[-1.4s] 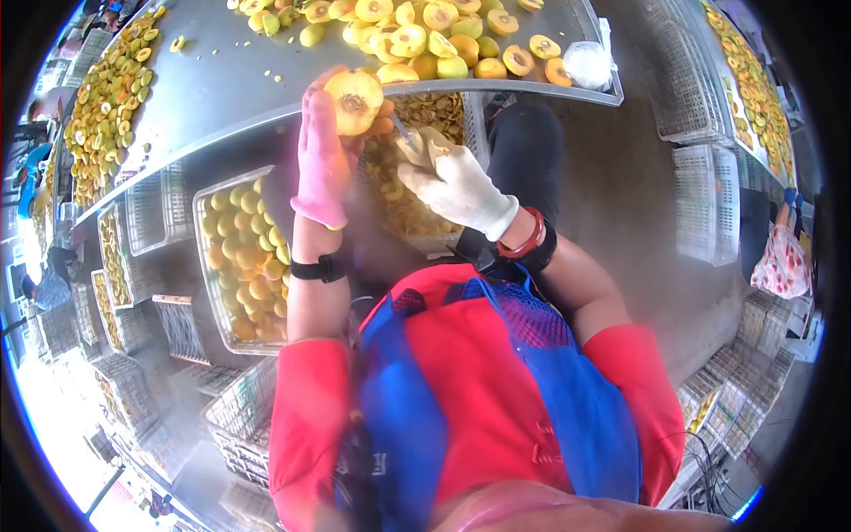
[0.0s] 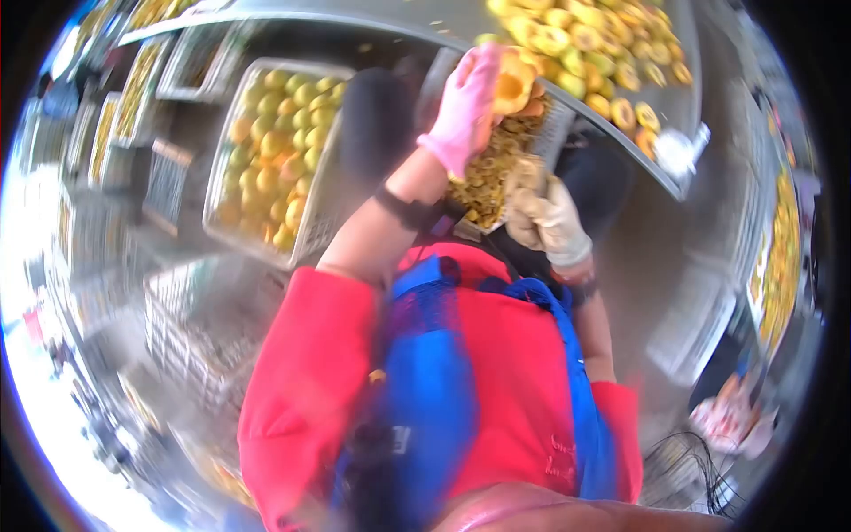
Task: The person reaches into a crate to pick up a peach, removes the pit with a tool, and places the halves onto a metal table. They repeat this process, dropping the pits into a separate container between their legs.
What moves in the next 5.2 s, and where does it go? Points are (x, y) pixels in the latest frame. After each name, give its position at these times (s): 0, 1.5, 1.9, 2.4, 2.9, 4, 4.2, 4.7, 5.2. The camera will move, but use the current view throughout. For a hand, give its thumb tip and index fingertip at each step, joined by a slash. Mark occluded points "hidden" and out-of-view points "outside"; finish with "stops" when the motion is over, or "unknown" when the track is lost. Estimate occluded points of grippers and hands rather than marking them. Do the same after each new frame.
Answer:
metal pitting knife: (529, 176) (496, 177) (529, 180) (553, 166) (542, 132) (521, 170) (518, 170) (519, 175) (502, 184)
orange-yellow peach half: (523, 61) (523, 61) (526, 61) (527, 46) (538, 102) (535, 133) (533, 138) (284, 102) hidden
left hand: (492, 51)/(510, 55) (267, 95)/(255, 91) (534, 70)/(511, 44) (534, 37)/(525, 24) (518, 66)/(543, 71) (530, 93)/(544, 108) (528, 84)/(547, 112) (236, 96)/(279, 79) (278, 221)/(262, 218)
right hand: (515, 190)/(511, 185) (487, 189)/(492, 182) (516, 194)/(523, 192) (538, 178)/(545, 168) (531, 155)/(554, 143) (506, 177)/(503, 177) (502, 194)/(500, 191) (507, 190)/(505, 184) (489, 197)/(489, 192)

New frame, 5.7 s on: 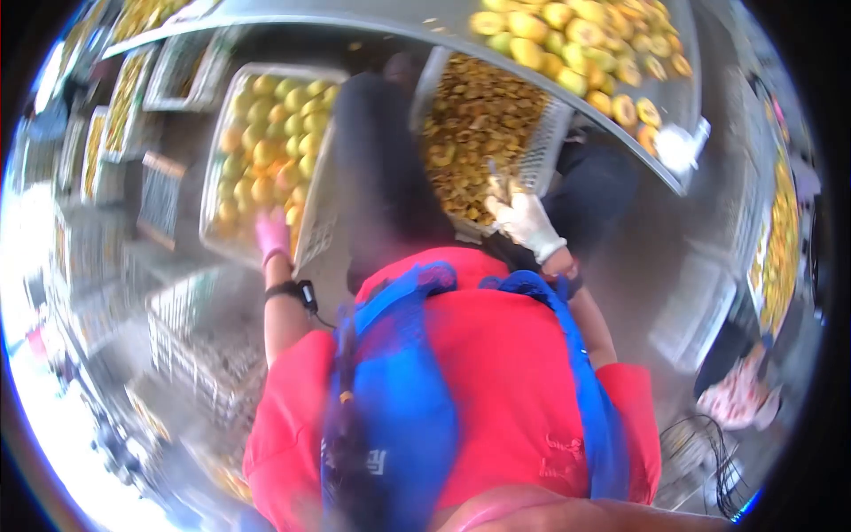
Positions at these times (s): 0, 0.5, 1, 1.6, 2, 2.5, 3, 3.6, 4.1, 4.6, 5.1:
metal pitting knife: (499, 188) (531, 190) (543, 188) (596, 148) (590, 158) (554, 155) (558, 150) (547, 153) (553, 147) (544, 170) (527, 182)
yellow peach half: hidden (556, 56) (566, 58) (656, 183) (653, 180) (651, 181) (668, 190) (642, 175) (663, 194) (639, 186) (644, 192)
left hand: (282, 208)/(270, 203) (540, 68)/(525, 35) (526, 22)/(533, 40) (574, 133)/(581, 96) (559, 112)/(567, 85) (552, 85)/(577, 99) (524, 84)/(580, 91) (536, 73)/(569, 103) (537, 85)/(584, 101) (520, 66)/(573, 113) (548, 82)/(578, 122)
right hand: (489, 200)/(492, 190) (516, 197)/(518, 192) (531, 195)/(535, 187) (592, 150)/(571, 138) (567, 168)/(588, 152) (536, 177)/(554, 152) (528, 171)/(550, 143) (527, 174)/(543, 151) (526, 168)/(539, 151) (525, 197)/(522, 179) (509, 212)/(498, 200)

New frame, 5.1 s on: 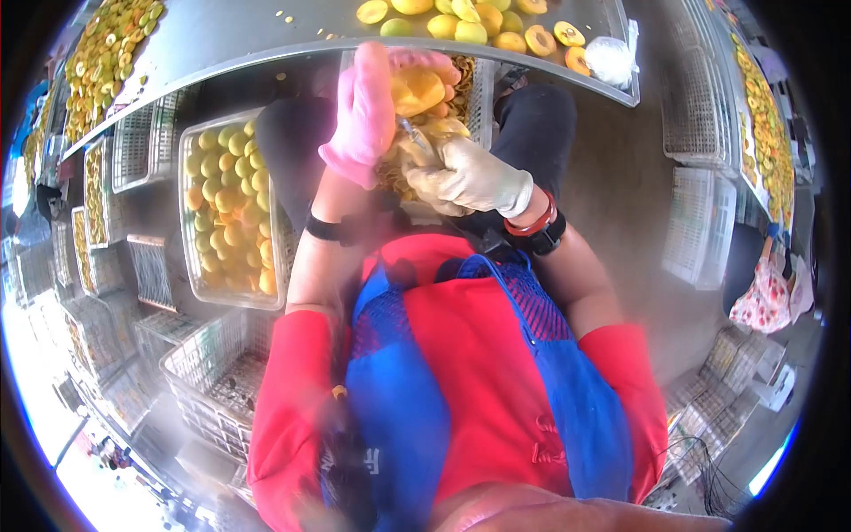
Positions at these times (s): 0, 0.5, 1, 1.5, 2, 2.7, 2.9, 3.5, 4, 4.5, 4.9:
metal pitting knife: (419, 145) (449, 145) (425, 163) (420, 159) (465, 145) (485, 127) (458, 116) (445, 110) (419, 118) (433, 123) (428, 128)
yellow peach half: (415, 90) (180, 232) hidden hidden hidden hidden hidden hidden hidden hidden hidden
large yellow peach half: (412, 4) (412, 4) (412, 4) (412, 4) (412, 4) (391, 15) (373, 51) (405, 86) (379, 91) (384, 97) (393, 95)
left hand: (357, 45)/(437, 65) (156, 233)/(175, 214) (241, 267)/(232, 280) (260, 265)/(242, 266) (361, 32)/(350, 11) (370, 4)/outside (323, 32)/(384, 24) (381, 72)/(404, 45) (317, 79)/(395, 44) (332, 91)/(399, 49) (361, 104)/(398, 48)
right hand: (409, 181)/(398, 173) (437, 162)/(442, 162) (415, 175)/(421, 175) (414, 178)/(417, 173) (452, 150)/(451, 144) (471, 142)/(472, 136) (445, 138)/(447, 121) (430, 132)/(441, 116) (416, 147)/(421, 116) (418, 147)/(432, 131) (415, 152)/(414, 126)

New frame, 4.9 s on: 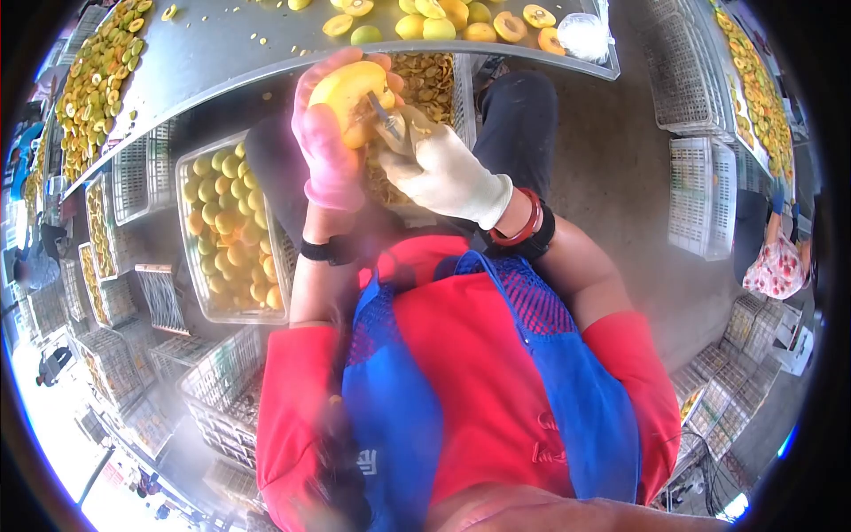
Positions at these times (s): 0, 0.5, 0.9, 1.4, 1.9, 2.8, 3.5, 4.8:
metal pitting knife: (390, 128) (402, 120) (401, 137) (402, 147) (408, 122) (408, 140) (414, 132) (411, 94)
large yellow peach half: (351, 101) (375, 81) (380, 95) (396, 101) (318, 101) hidden hidden hidden
small green peach half: (366, 36) (366, 36) (366, 36) (366, 36) (366, 36) (366, 36) (366, 36) (341, 46)
left hand: (310, 115)/(350, 55) (352, 84)/(369, 53) (353, 100)/(374, 65) (361, 98)/(394, 71) (258, 95)/(327, 74) (222, 283)/(225, 290) (241, 242)/(229, 249) (301, 28)/(346, 18)
right hand: (380, 152)/(376, 127) (393, 154)/(388, 156) (390, 169)/(393, 172) (402, 175)/(401, 178) (397, 160)/(387, 146) (402, 153)/(401, 145) (405, 148)/(402, 128) (404, 119)/(405, 96)

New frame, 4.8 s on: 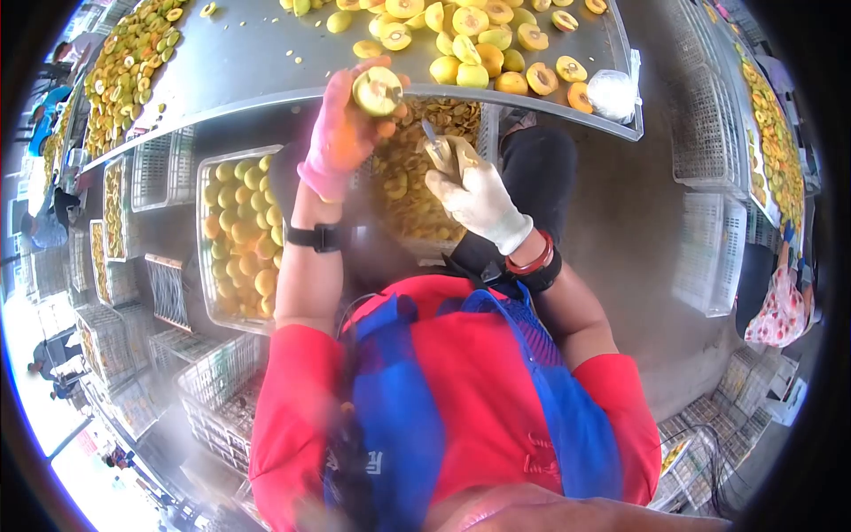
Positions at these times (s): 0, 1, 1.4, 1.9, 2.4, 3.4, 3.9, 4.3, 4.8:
metal pitting knife: (440, 152) hidden hidden hidden hidden (407, 166) (400, 187) (404, 205) (408, 213)
small green peach half: (378, 90) hidden hidden hidden hidden (374, 133) (384, 155) (399, 170) (396, 179)
left hand: (340, 70)/(386, 63) (334, 137)/(358, 160) (302, 153)/(310, 143) (277, 130)/(316, 139) (321, 76)/(345, 90) (326, 113)/(378, 135) (313, 130)/(400, 142) (358, 140)/(411, 159) (368, 146)/(405, 179)
right hand: (431, 176)/(434, 152) (385, 201)/(372, 176) (356, 194)/(346, 173) (346, 188)/(337, 161) (372, 147)/(366, 133) (394, 197)/(381, 162) (396, 225)/(388, 214) (399, 239)/(392, 225) (399, 241)/(396, 225)

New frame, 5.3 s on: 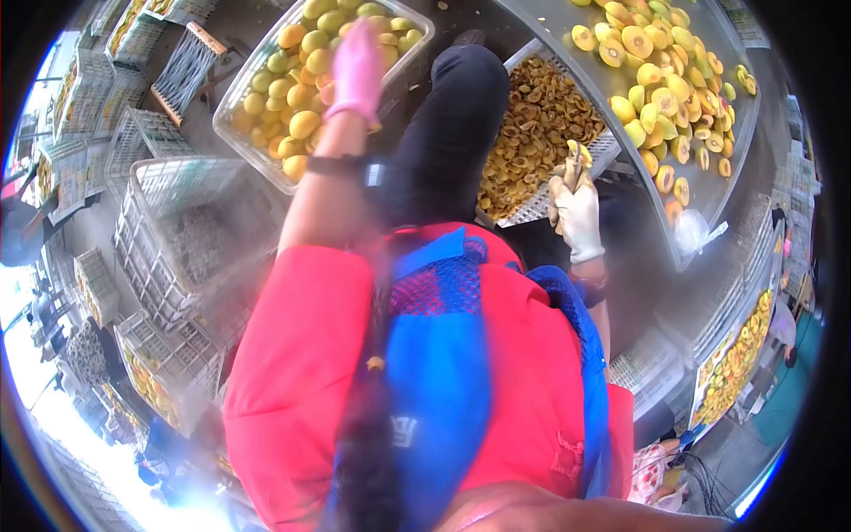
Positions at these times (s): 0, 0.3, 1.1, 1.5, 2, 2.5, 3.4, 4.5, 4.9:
metal pitting knife: (573, 170) (573, 179) (574, 184) (593, 191) (639, 165) (625, 183) hidden (577, 195) (569, 198)
small yellow peach half: (612, 52) (612, 52) (612, 52) (611, 49) (631, 116) (642, 153) hidden (464, 64) hidden
left hand: (365, 32)/(382, 30) (337, 108)/(315, 96) (573, 35)/(577, 12) (621, 69)/(614, 41) (654, 107)/(658, 109) (657, 140)/(658, 150) (636, 151)/(634, 172) (449, 45)/(469, 45) (317, 126)/(290, 123)
right hand: (556, 178)/(561, 169) (553, 187)/(558, 179) (562, 187)/(571, 181) (582, 195)/(589, 189) (620, 171)/(637, 170) (595, 186)/(616, 175) (571, 209)/(577, 200) (552, 206)/(557, 203) (551, 206)/(554, 202)

